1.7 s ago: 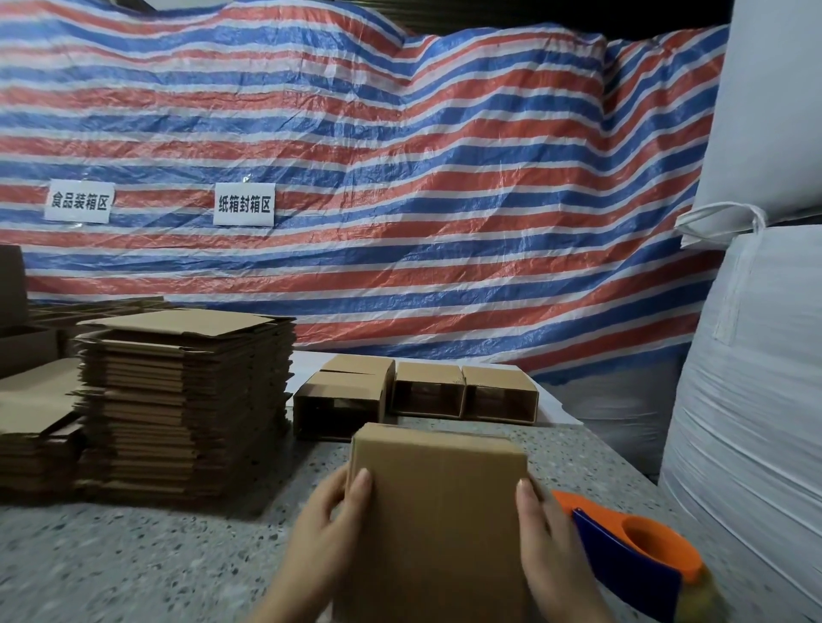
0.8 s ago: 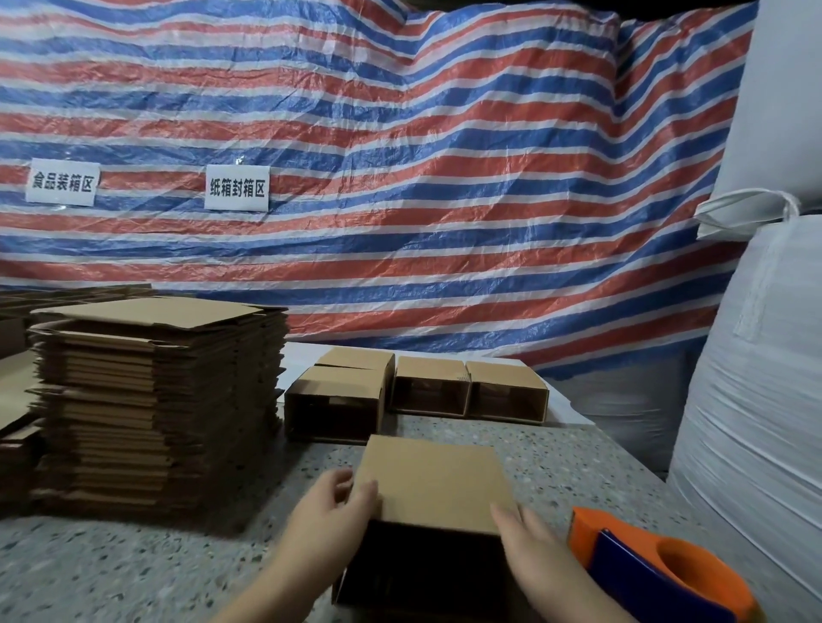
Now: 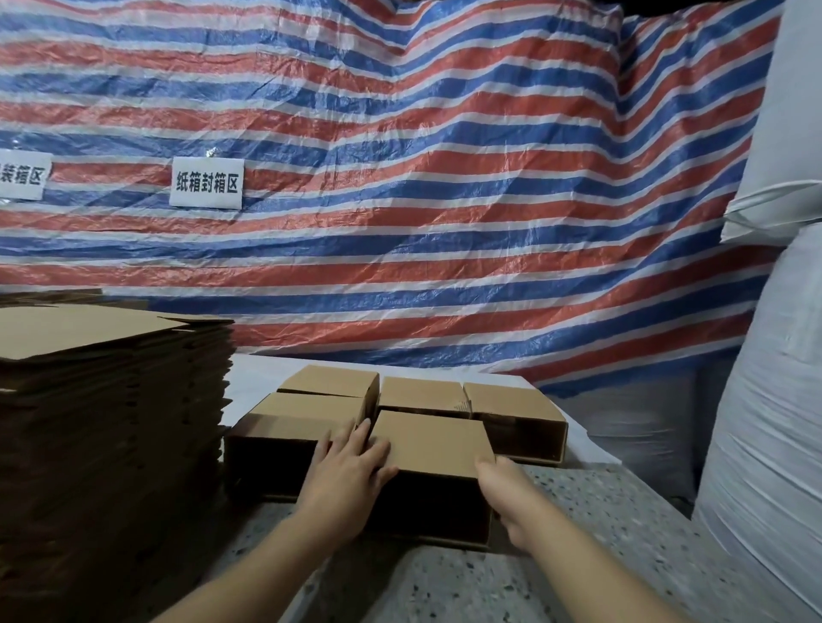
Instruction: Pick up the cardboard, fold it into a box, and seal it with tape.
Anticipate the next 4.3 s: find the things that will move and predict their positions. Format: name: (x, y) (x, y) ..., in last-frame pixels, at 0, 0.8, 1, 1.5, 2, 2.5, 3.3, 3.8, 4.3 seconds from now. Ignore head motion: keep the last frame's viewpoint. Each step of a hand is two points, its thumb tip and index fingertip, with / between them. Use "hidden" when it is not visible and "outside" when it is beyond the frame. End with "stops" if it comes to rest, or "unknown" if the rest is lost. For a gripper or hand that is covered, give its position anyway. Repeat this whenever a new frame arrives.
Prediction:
brown cardboard box: (430, 473) (410, 452) (417, 522) stops
brown folding cardboard box: (71, 329) (71, 329) (71, 329) (72, 336) (102, 306) (359, 339) outside outside outside
left hand: (395, 456)/(391, 433) (367, 390)/(359, 362) (286, 311)/(275, 288) (80, 381)/(60, 368) (39, 277)/(74, 268) (8, 37)/(104, 82) (248, 573)/(236, 532) (278, 508)/(223, 493) (276, 512)/(214, 456)
right hand: (482, 461)/(484, 462) (478, 394)/(487, 417) (470, 357)/(470, 384) (424, 373)/(426, 420) (418, 364)/(429, 424) (568, 119)/(518, 185) (609, 613)/(557, 609) (675, 566)/(557, 558) (657, 538)/(573, 595)

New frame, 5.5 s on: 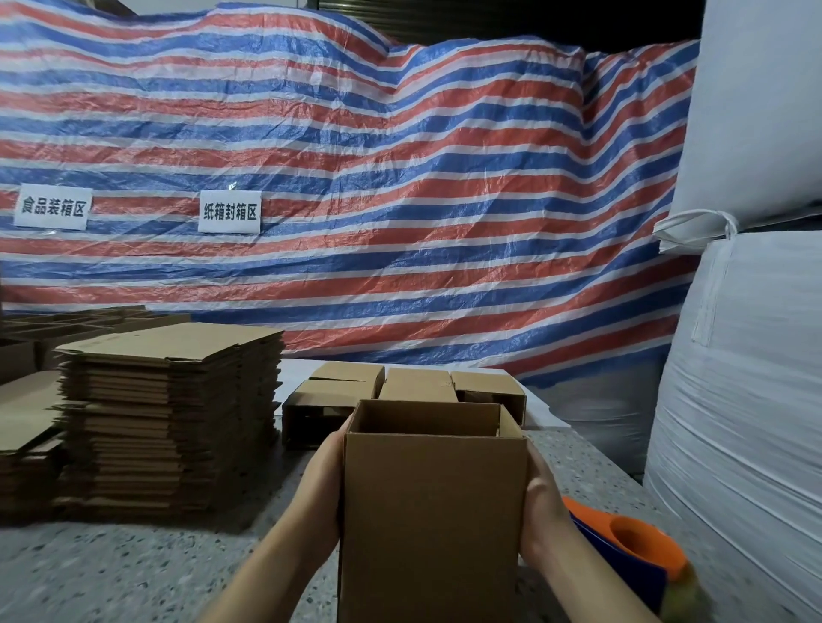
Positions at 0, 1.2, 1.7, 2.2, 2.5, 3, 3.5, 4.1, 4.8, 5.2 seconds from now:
brown folding cardboard box: (434, 514) (433, 522) (433, 520) (430, 527) (430, 527) (431, 530) (430, 539) (433, 540) (432, 544) (433, 533)
orange and blue tape dispenser: (629, 555) (629, 555) (629, 555) (629, 555) (629, 555) (629, 555) (629, 555) (629, 555) (604, 554) (579, 471)
left hand: (376, 423)/(402, 449) (381, 445)/(389, 431) (335, 429)/(386, 442) (366, 442)/(388, 442) (365, 449)/(386, 448) (370, 450)/(354, 386) (367, 447)/(384, 443) (473, 480)/(458, 444) (472, 479)/(457, 434) (450, 453)/(447, 423)
right hand: (515, 435)/(474, 446) (494, 455)/(483, 476) (496, 458)/(486, 475) (495, 436)/(466, 450) (488, 443)/(467, 444) (484, 456)/(486, 405) (487, 454)/(480, 455) (487, 444)/(476, 452) (563, 531)/(595, 522) (558, 450)/(584, 475)

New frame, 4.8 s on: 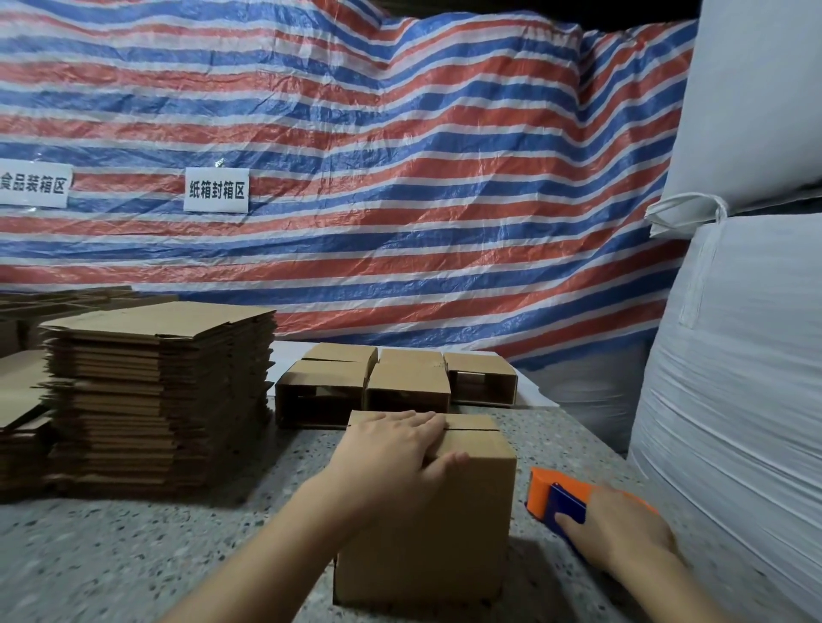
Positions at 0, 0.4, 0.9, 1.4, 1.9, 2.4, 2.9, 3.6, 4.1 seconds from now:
brown folding cardboard box: (426, 511) (428, 500) (430, 493) stops
orange and blue tape dispenser: (593, 516) (576, 441) (453, 367) (446, 369) (463, 375) (448, 379) (443, 381) (434, 389) (431, 392)
left hand: (466, 450)/(450, 408) (444, 425)/(441, 397) (397, 380)/(416, 384) (395, 350)/(409, 363) (338, 385)/(355, 390) (328, 404)/(336, 430) (334, 417)/(330, 444) (353, 428)/(350, 466) (358, 436)/(341, 485)
right hand: (551, 501)/(582, 493) (548, 424)/(573, 448) (449, 316)/(458, 358) (437, 322)/(448, 359) (443, 336)/(471, 365) (413, 348)/(446, 369) (408, 353)/(441, 373) (401, 361)/(435, 372) (402, 362)/(435, 375)

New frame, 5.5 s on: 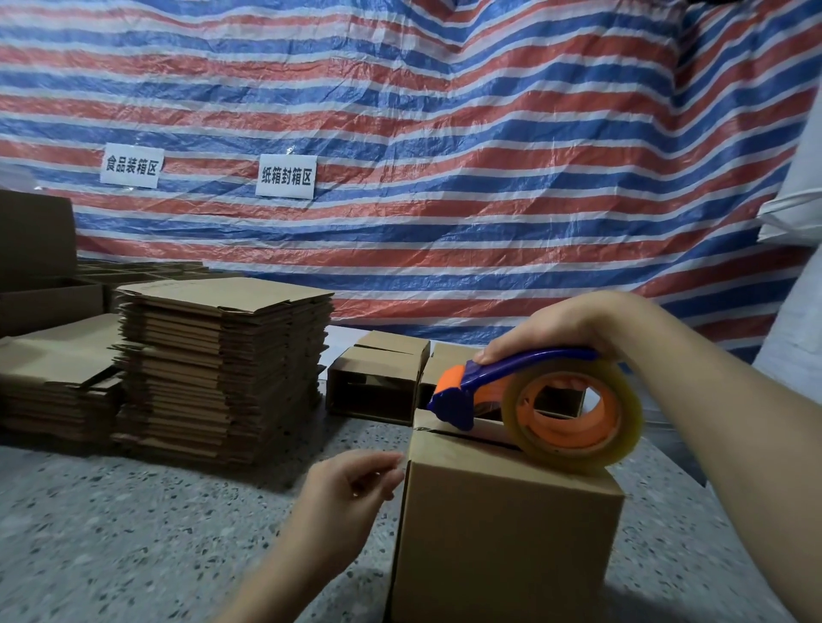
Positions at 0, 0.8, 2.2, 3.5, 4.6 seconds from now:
orange and blue tape dispenser: (546, 405) (549, 401) (545, 404) (633, 422) (717, 448)
left hand: (396, 473)/(408, 458) (400, 459)/(422, 447) (408, 483)/(432, 481) (448, 431)/(439, 399) (509, 453)/(471, 418)
right hand: (475, 357)/(504, 374) (480, 350)/(507, 369) (471, 363)/(501, 375) (547, 392)/(589, 403) (628, 408)/(669, 429)

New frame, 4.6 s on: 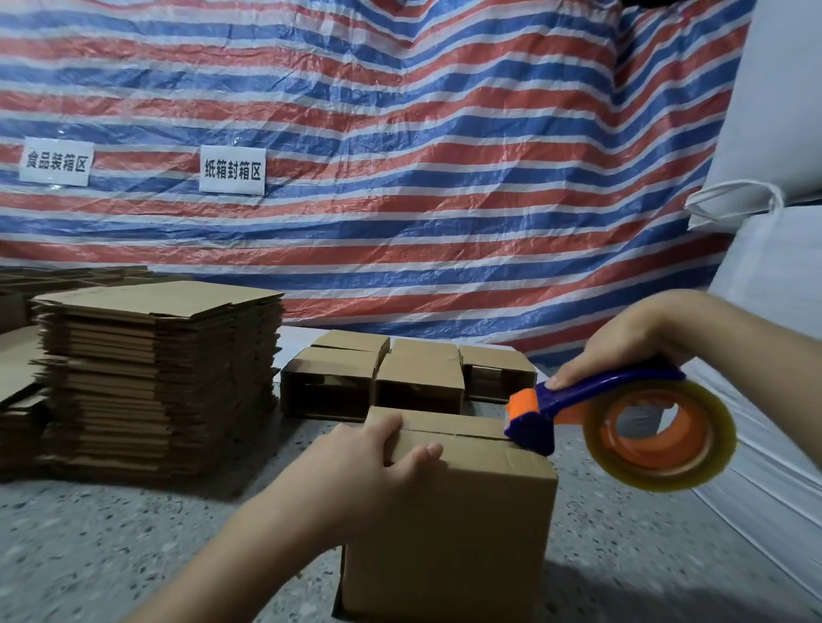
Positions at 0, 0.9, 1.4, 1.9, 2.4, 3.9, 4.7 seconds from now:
orange and blue tape dispenser: (632, 421) (692, 459) (718, 468) (724, 513) (667, 549) (709, 557) (709, 557)
left hand: (443, 441)/(412, 410) (519, 483)/(488, 429) (565, 501)/(543, 422) (566, 499)/(547, 421) (566, 499)/(544, 421) (566, 494)/(543, 420) (566, 493)/(555, 425)
right hand: (554, 391)/(596, 407) (599, 425)/(629, 448) (613, 420)/(635, 447) (621, 503)/(656, 482) (600, 498)/(629, 531) (568, 483)/(564, 480) (570, 478)/(554, 481)

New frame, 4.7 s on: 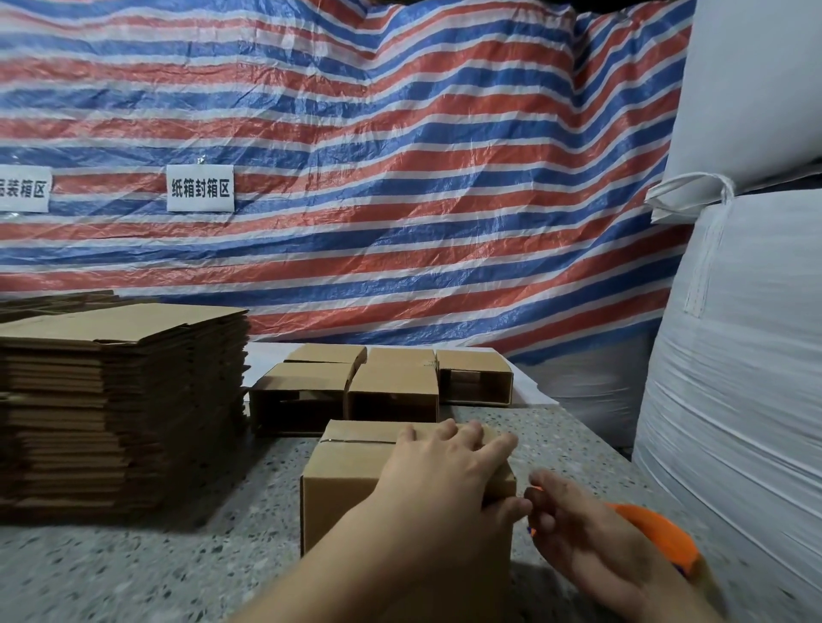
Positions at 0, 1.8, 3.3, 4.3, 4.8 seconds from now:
left hand: (527, 495)/(515, 427) (522, 497)/(521, 445) (524, 495)/(499, 399) (526, 494)/(515, 447) (526, 493)/(513, 455)
right hand: (534, 479)/(520, 483) (480, 501)/(468, 529) (543, 413)/(505, 471) (501, 465)/(488, 473) (498, 477)/(467, 487)

